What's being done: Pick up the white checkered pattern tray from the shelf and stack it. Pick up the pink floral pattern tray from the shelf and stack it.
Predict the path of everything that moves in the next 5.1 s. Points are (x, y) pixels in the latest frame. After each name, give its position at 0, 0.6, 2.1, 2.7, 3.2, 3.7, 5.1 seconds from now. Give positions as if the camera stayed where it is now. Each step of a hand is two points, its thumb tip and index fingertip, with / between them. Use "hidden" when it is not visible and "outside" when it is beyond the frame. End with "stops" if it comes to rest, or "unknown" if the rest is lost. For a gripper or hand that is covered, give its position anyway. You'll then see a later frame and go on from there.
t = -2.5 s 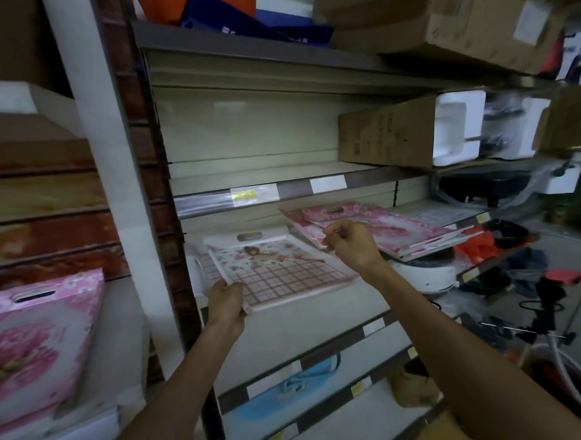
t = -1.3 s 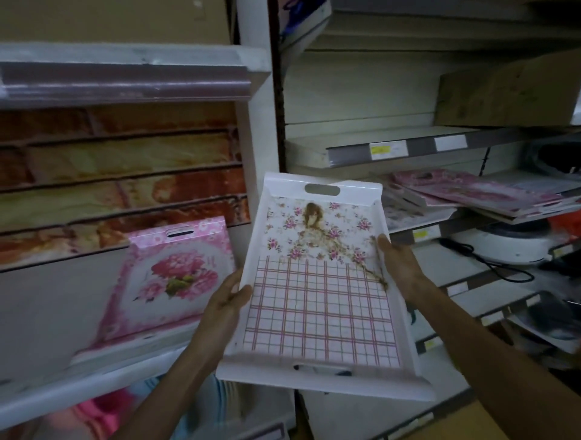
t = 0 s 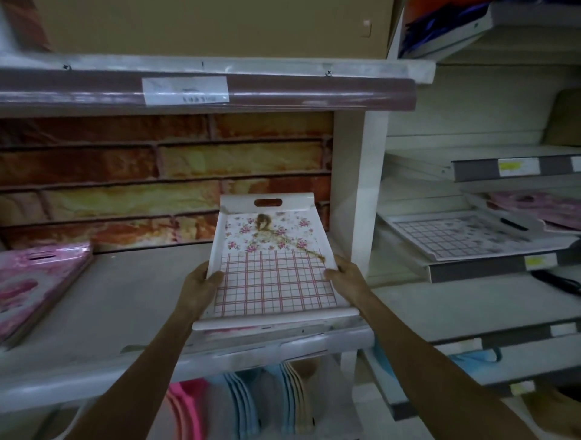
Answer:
white checkered tray with brown stain: (271, 261) (274, 275) (309, 269) stops
pink peony tray: (545, 207) (545, 207) (545, 207) (545, 207) (565, 228) (572, 231) (487, 324)
left hand: (220, 275)/(221, 264) (225, 287)/(223, 279) (446, 237)/(461, 233) outside outside outside (573, 323)/(580, 344)
right hand: (329, 274)/(321, 257) (324, 279)/(318, 269) outside outside outside outside outside

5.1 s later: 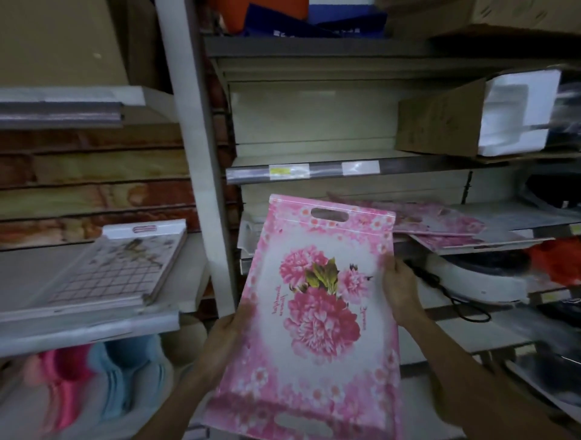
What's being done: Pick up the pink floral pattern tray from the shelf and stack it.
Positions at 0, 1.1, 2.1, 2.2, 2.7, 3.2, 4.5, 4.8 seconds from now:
pink peony tray: (318, 313) (115, 262) (147, 258) (145, 259) (140, 276) (145, 280) (143, 260) (143, 260)
pink peony tray: (419, 219) (419, 219) (419, 219) (419, 219) (419, 219) (419, 219) (419, 219) (395, 222)
left hand: (255, 301)/(267, 319) (4, 267)/(26, 283) (68, 255)/(76, 259) (67, 255)/(73, 259) (61, 267)/(66, 276) (69, 274)/(71, 270) (342, 205)/(344, 213) (357, 213)/(356, 217)
right hand: (390, 252)/(376, 269) (157, 227)/(154, 233) (163, 254)/(160, 245) (161, 255)/(159, 248) (156, 265)/(152, 263) (158, 258)/(154, 258) (368, 256)/(363, 260) (389, 248)/(383, 251)

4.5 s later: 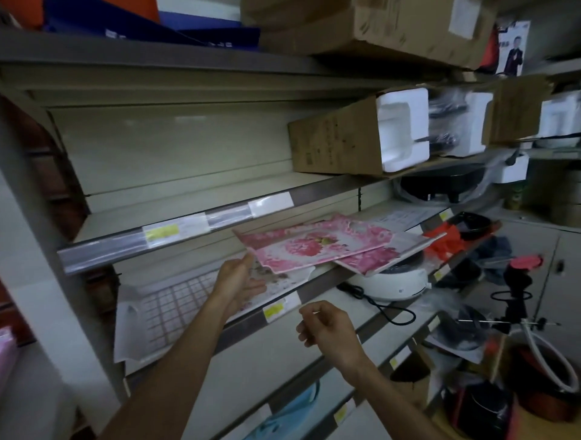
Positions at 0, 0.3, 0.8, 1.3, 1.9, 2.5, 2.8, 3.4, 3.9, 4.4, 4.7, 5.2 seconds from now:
pink peony tray: (313, 244) (313, 244) (313, 247) (317, 259) (326, 304) outside outside outside outside outside outside outside
left hand: (257, 252)/(262, 261) (276, 255)/(275, 259) (264, 267)/(269, 258) (252, 296)/(258, 281) (176, 318)/(184, 317) outside outside outside outside outside outside outside
right hand: (305, 311)/(300, 317) (323, 290)/(318, 296) (356, 243)/(335, 256) (362, 250)/(346, 253) (396, 303)/(381, 309) outside outside outside outside outside outside outside

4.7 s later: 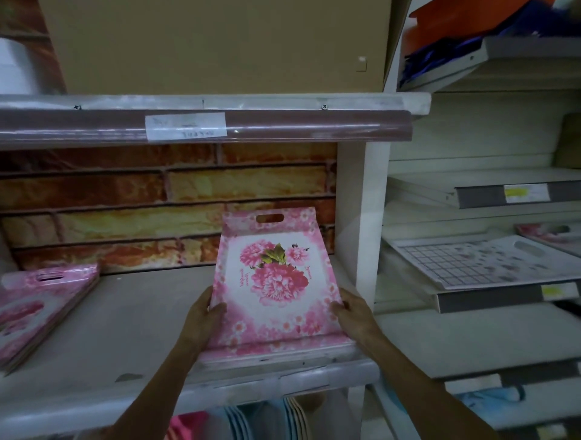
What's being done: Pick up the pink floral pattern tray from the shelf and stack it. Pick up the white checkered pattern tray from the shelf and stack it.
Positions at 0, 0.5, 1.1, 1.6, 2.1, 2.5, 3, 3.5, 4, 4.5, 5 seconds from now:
pink peony tray: (274, 282) (275, 296) (265, 293) stops
white checkered floral tray: (479, 260) (479, 260) (479, 260) (479, 260) (495, 261) (515, 251) (521, 257) (528, 273) (509, 334) (423, 380) (319, 358)
left hand: (223, 306)/(224, 287) (226, 315)/(223, 303) (234, 309)/(226, 298) (339, 291)/(343, 286) (444, 269)/(439, 276) (465, 259)/(464, 255) (497, 262)/(499, 262) (494, 288)/(487, 280) (412, 274)/(411, 262) (354, 317)/(350, 321) (250, 327)/(265, 332)
right hand: (335, 305)/(326, 292) (334, 315)/(326, 309) (383, 307)/(377, 296) (507, 274)/(504, 270) (573, 254)/(562, 251) outside outside/(564, 252) outside outside (570, 344)/(537, 340) (416, 279)/(394, 285)

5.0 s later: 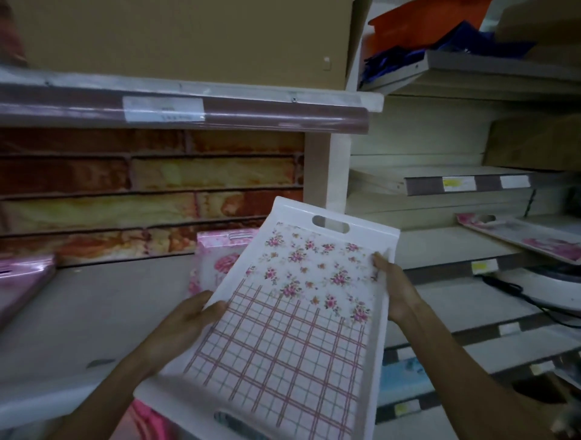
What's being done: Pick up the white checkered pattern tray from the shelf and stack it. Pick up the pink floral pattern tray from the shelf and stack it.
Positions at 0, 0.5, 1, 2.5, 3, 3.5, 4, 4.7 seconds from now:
white checkered floral tray: (290, 327) (246, 255) (249, 260) (246, 280) stops
left hand: (227, 301)/(241, 305) (182, 261)/(190, 263) (199, 274)/(197, 266) (211, 276)/(212, 270) (344, 275)/(355, 275) (483, 266)/(494, 270) (556, 250)/(557, 254) (553, 250)/(539, 239)
right hand: (373, 256)/(355, 263) (305, 252)/(301, 254) (310, 275)/(302, 269) (327, 258)/(324, 261) (484, 212)/(476, 221) outside outside outside

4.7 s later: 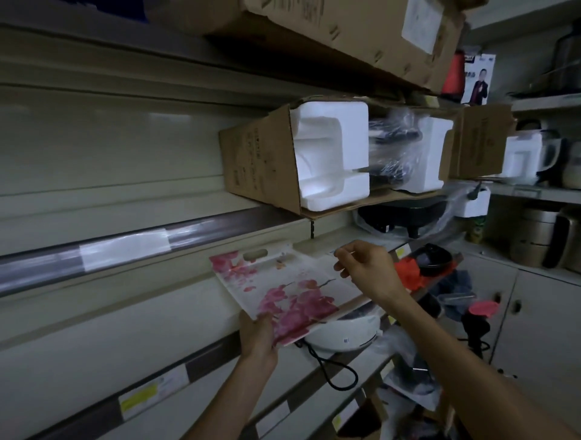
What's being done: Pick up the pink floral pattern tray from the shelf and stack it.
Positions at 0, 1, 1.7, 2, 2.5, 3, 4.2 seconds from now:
white tray with pink orchids: (286, 292) (269, 397) hidden hidden hidden hidden hidden
left hand: (277, 315)/(267, 297) outside unknown
right hand: (341, 250)/(336, 255) (311, 297)/(307, 314) outside outside unknown

